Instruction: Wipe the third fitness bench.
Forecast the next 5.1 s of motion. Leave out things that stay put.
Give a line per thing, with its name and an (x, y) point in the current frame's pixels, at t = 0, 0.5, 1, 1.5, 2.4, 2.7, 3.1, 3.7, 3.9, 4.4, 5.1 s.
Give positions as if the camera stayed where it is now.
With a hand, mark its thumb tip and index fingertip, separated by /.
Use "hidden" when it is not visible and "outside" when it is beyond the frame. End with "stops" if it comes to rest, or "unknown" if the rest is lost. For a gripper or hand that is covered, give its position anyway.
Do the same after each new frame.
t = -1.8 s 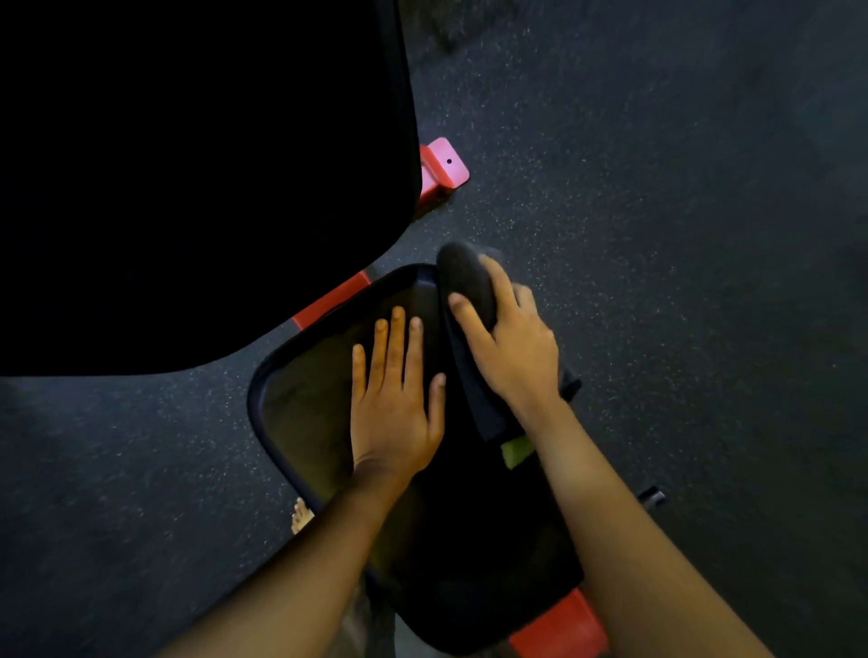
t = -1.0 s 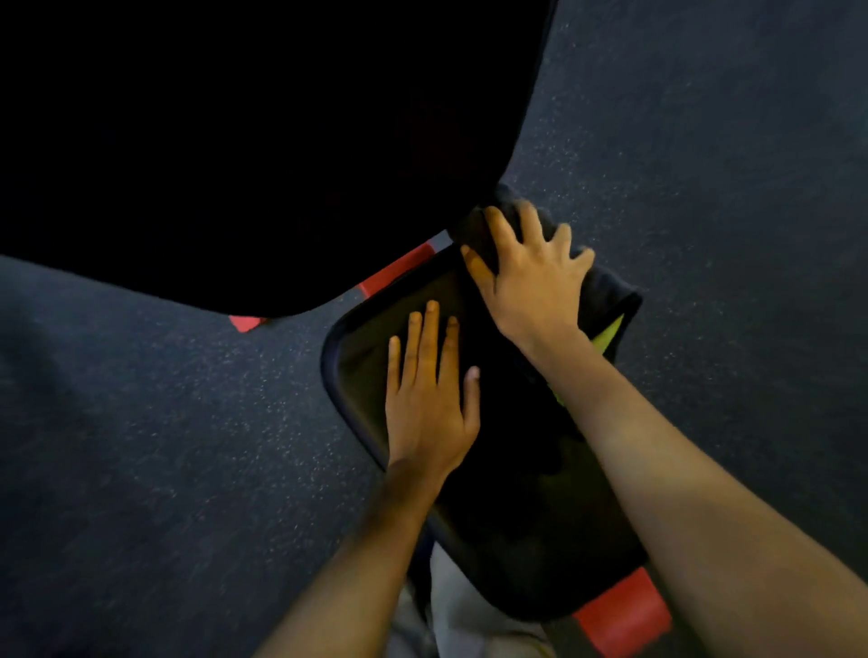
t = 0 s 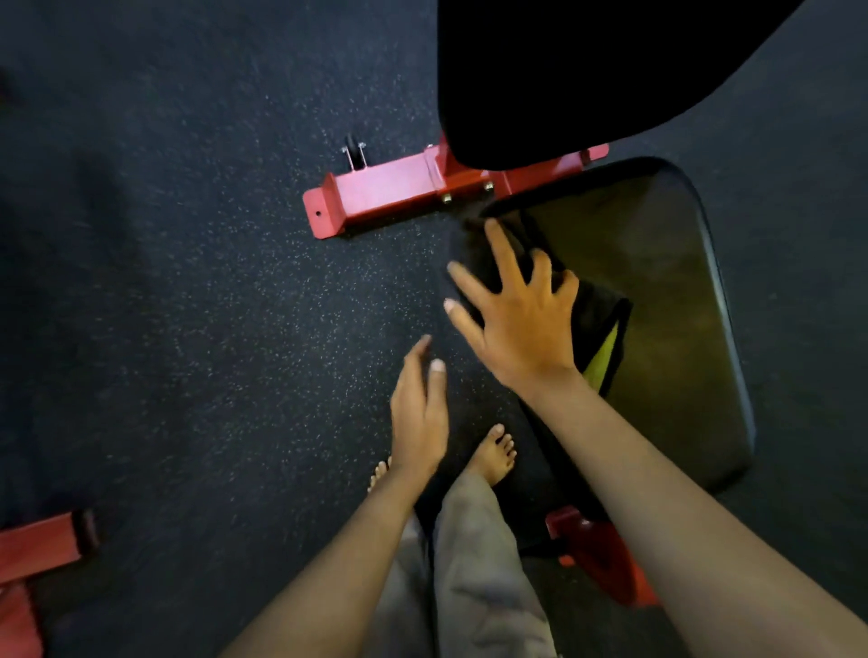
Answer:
dark gray and green cleaning cloth: (542, 305) (540, 347) (713, 443) (746, 448) (735, 413) (686, 238) (725, 304) (692, 267) (655, 258) (579, 269) (545, 349)
left hand: (436, 356)/(429, 332) (415, 274)/(448, 273) (529, 369)/(520, 341) (584, 366)/(562, 316) (581, 307)/(548, 262) (581, 303)/(545, 262) (582, 299)/(546, 261) (582, 304)/(550, 263) (542, 294)/(501, 262) (465, 286)/(457, 272) (418, 303)/(459, 298)
right hand: (458, 304)/(469, 267) (463, 343)/(469, 282) (685, 379)/(731, 354) (727, 385)/(771, 358) (664, 411)/(671, 352) (638, 202)/(660, 153) (672, 271)/(687, 223) (630, 227)/(650, 180) (580, 259)/(582, 204) (515, 248)/(524, 198) (480, 357)/(479, 291)

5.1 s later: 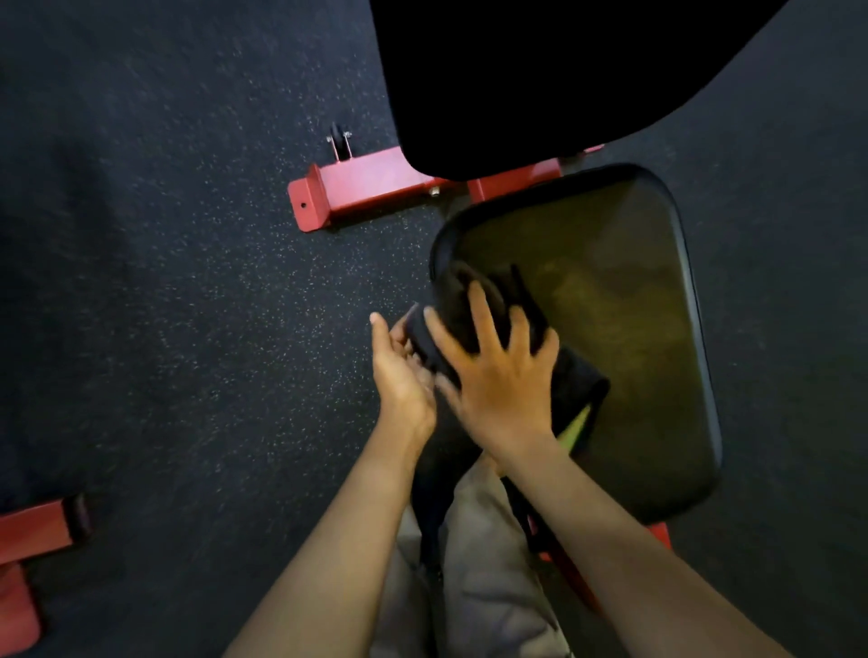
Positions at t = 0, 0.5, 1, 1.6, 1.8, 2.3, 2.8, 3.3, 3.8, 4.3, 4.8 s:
dark gray and green cleaning cloth: (509, 364) (587, 405) (648, 476) (682, 495) (676, 541) (679, 510) (572, 528) (477, 413) (462, 402) (548, 428) (595, 511)
left hand: (381, 313)/(426, 306) (415, 345)/(456, 342) (550, 406)/(544, 384) (652, 448)/(672, 411) (645, 445)/(680, 412) (635, 448)/(672, 415) (564, 419)/(607, 403) (499, 343)/(535, 331) (496, 339)/(532, 327) (545, 353)/(567, 329) (613, 374)/(641, 345)
right hand: (443, 370)/(443, 302) (522, 384)/(544, 327) (603, 426)/(651, 385) (733, 437)/(770, 435) (696, 489)/(758, 510) (722, 457)/(762, 464) (624, 507)/(657, 556) (497, 373)/(509, 449) (485, 391)/(493, 455) (552, 369)/(610, 398) (579, 454)/(646, 465)

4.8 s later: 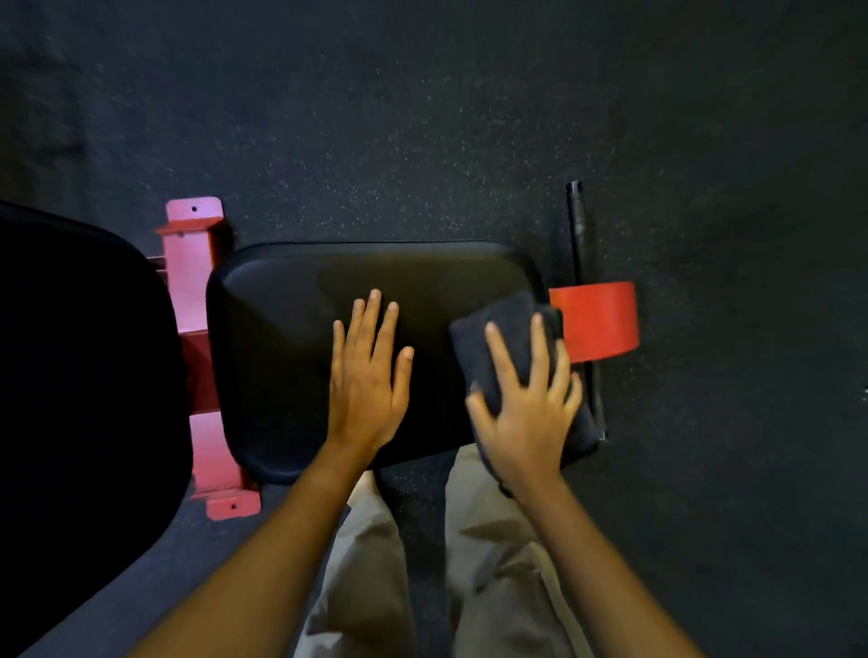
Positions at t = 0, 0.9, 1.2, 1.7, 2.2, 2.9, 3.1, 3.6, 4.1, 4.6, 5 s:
dark gray and green cleaning cloth: (521, 387) (546, 323) (539, 293) (452, 259) (314, 259) (315, 269) (330, 291) (317, 345) (303, 371) (308, 402) (313, 419)
left hand: (404, 342)/(385, 301) (430, 301)/(406, 261) (430, 302)/(405, 261) (392, 314)/(366, 278) (309, 347)/(283, 320) (298, 361)/(260, 340) (308, 396)/(267, 381) (328, 445)/(286, 438) (346, 468)/(295, 456) (348, 481)/(300, 468) (301, 521)/(278, 499)
right hand: (471, 386)/(492, 326) (510, 273)/(544, 233) (504, 243)/(531, 211) (369, 231)/(389, 199) (221, 253)/(231, 209) (245, 292)/(227, 239) (297, 347)/(245, 310) (288, 407)/(235, 383) (271, 429)/(225, 396) (265, 452)/(221, 413) (250, 458)/(223, 407)

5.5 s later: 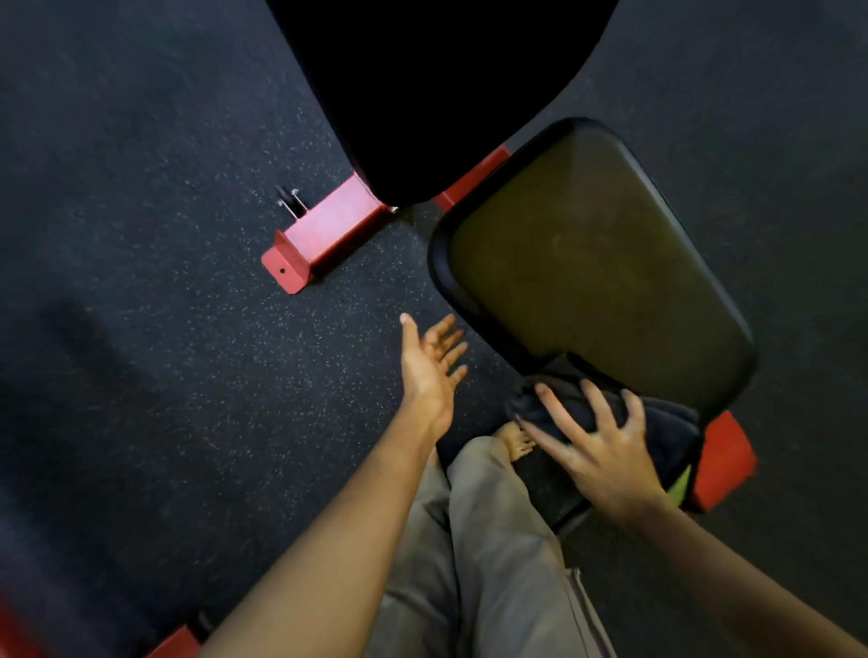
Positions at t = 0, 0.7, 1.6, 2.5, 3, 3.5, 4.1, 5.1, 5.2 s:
dark gray and green cleaning cloth: (610, 434) (685, 367) (669, 419) (650, 282) (591, 254) (578, 222) (644, 180) (701, 260) (719, 292)
left hand: (406, 315)/(455, 315) (522, 350)/(511, 326) (554, 344)/(541, 294) (506, 311)/(476, 271) (476, 330)/(437, 286) (491, 308)/(455, 264) (553, 234)/(522, 194) (603, 247)/(572, 209) (616, 269)/(586, 229)
right hand: (562, 435)/(532, 403) (640, 332)/(663, 281) (618, 403)/(642, 351) (601, 270)/(619, 214) (527, 247)/(530, 198) (511, 218)/(515, 173) (590, 142)/(605, 98) (657, 211)/(681, 173) (674, 243)/(707, 204)

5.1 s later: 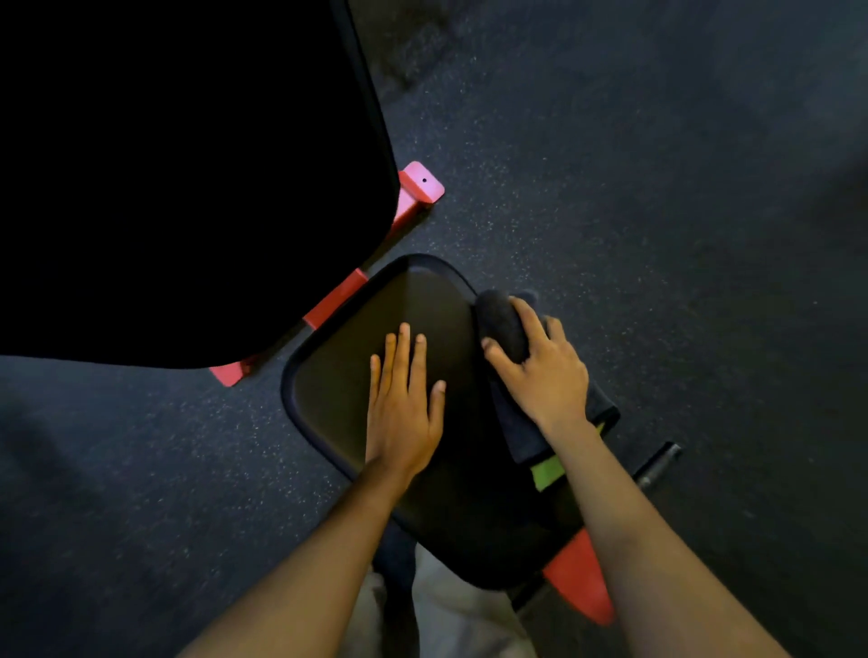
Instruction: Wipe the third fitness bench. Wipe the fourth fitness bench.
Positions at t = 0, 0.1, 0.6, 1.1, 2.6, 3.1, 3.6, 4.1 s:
dark gray and green cleaning cloth: (536, 383) (556, 414) (502, 624) hidden hidden hidden hidden hidden
left hand: (438, 378)/(416, 337) (449, 401)/(429, 356) (428, 545)/(424, 494) unknown
right hand: (487, 340)/(515, 297) (507, 369)/(541, 325) (480, 573)/(524, 527) unknown

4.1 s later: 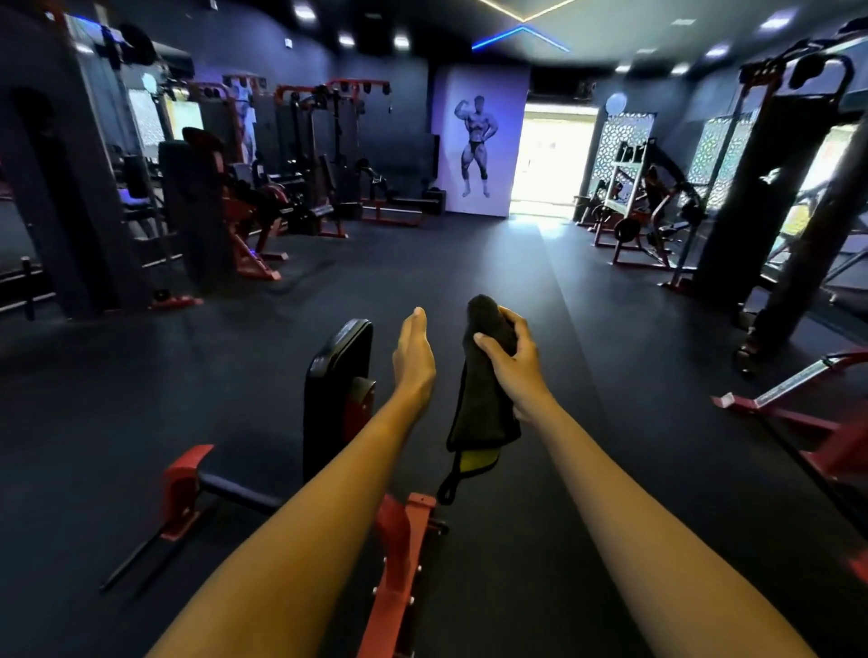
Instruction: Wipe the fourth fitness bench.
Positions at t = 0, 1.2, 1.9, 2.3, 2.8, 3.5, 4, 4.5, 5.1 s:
dark gray and green cleaning cloth: (484, 387) (450, 255) (343, 250) (343, 261) (351, 288) (343, 313) (322, 336) (317, 345) (329, 331)
left hand: (419, 312)/(419, 310) (417, 233)/(409, 237) (320, 228)/(307, 231) (339, 244)/(325, 248) (369, 285)/(368, 290) (361, 302)/(369, 310) (347, 312)/(360, 318) stops
right hand: (477, 332)/(494, 310) (442, 234)/(442, 224) (331, 230)/(321, 224) (332, 247)/(319, 240) (353, 279)/(338, 278) (369, 306)/(368, 322) (359, 323)/(358, 339) (355, 332)/(351, 345) (357, 319)/(359, 333)

